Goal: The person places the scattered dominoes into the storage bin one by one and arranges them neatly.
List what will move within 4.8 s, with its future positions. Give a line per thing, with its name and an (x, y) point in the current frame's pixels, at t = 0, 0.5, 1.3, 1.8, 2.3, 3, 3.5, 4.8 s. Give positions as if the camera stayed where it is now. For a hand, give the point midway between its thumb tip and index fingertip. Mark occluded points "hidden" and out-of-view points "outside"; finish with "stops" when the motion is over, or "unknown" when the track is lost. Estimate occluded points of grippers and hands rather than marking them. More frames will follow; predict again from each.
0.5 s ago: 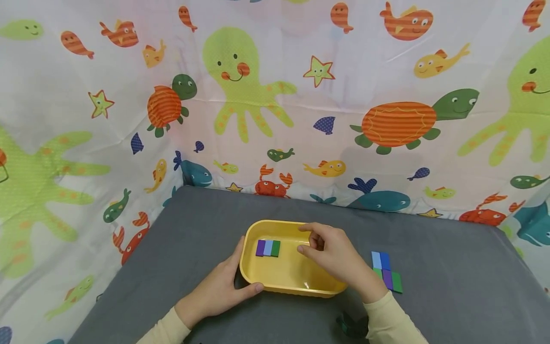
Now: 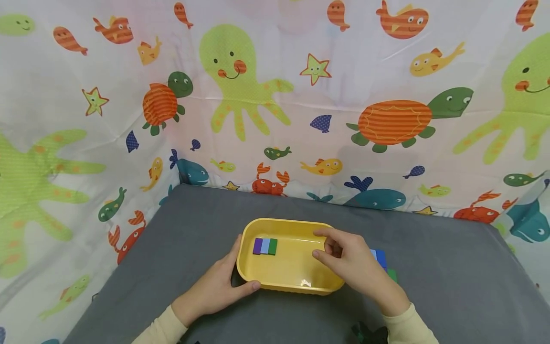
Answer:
dark green domino: (393, 275) (393, 275) (393, 275) (393, 275) (393, 275) (396, 280) (395, 277) (357, 238)
right hand: (313, 244) (333, 250) (368, 263) (387, 275) (391, 277) (392, 279) (391, 275) (356, 236)

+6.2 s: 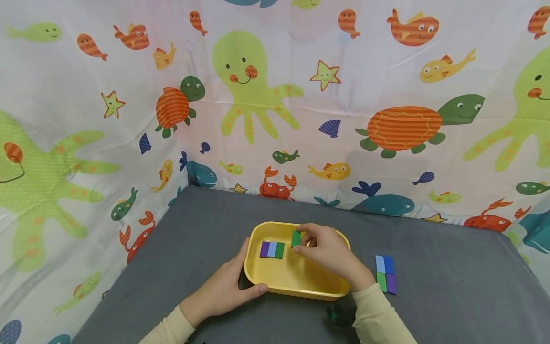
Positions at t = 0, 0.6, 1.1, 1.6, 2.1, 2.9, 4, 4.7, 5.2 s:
dark green domino: (297, 239) (287, 241) (289, 246) (288, 249) stops
right hand: (296, 240) (286, 241) (288, 248) (287, 250) (286, 251) (285, 250) (289, 236) (313, 235) (332, 234)

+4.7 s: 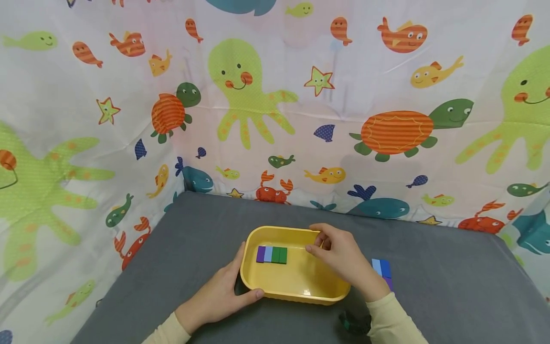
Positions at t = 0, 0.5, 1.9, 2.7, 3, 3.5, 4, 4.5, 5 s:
dark blue domino: (386, 269) (386, 269) (386, 269) (391, 266) (395, 266) (394, 267) (395, 265) (395, 261) (390, 256)
right hand: (309, 238) (328, 237) (389, 266) (390, 264) (394, 266) (393, 268) (395, 265) (395, 260) (390, 255)

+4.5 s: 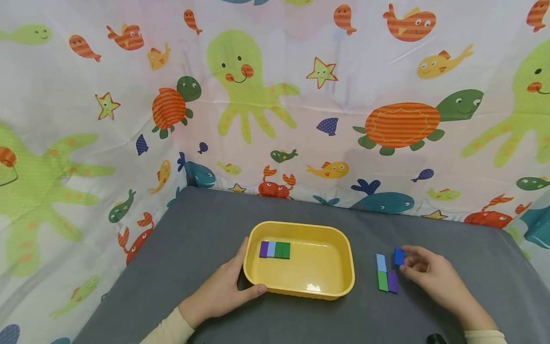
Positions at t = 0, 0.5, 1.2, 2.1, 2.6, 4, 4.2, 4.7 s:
dark blue domino: (399, 257) (394, 252) (372, 240) (334, 235) (311, 236) (295, 247) stops
right hand: (399, 256) (394, 251) (373, 239) (335, 234) (313, 236) (297, 247) stops

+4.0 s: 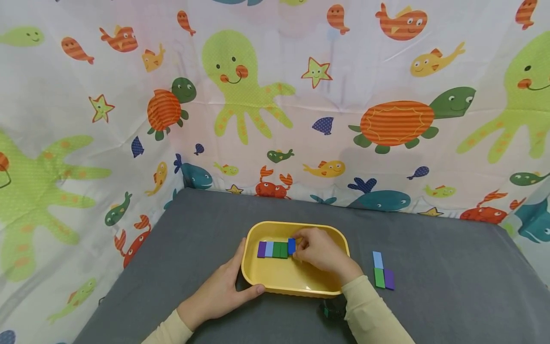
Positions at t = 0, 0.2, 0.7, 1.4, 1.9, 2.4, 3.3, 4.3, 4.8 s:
right hand: (294, 247) (294, 248) (294, 249) (290, 243) (302, 236) (325, 237) (371, 248) (387, 277) (388, 276)

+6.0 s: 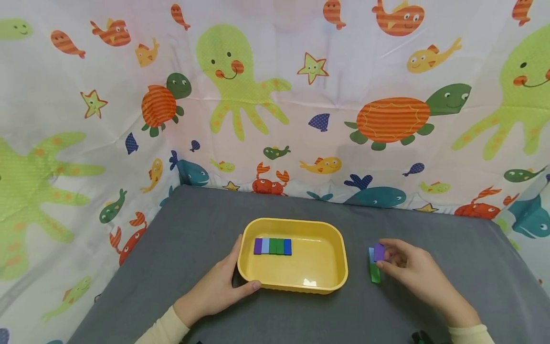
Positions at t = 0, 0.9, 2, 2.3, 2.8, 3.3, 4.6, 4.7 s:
purple domino: (379, 253) (348, 237) (303, 234) (298, 236) (293, 238) (295, 243) stops
right hand: (376, 252) (346, 236) (304, 236) (298, 237) (293, 239) (295, 244) (291, 242) (292, 240)

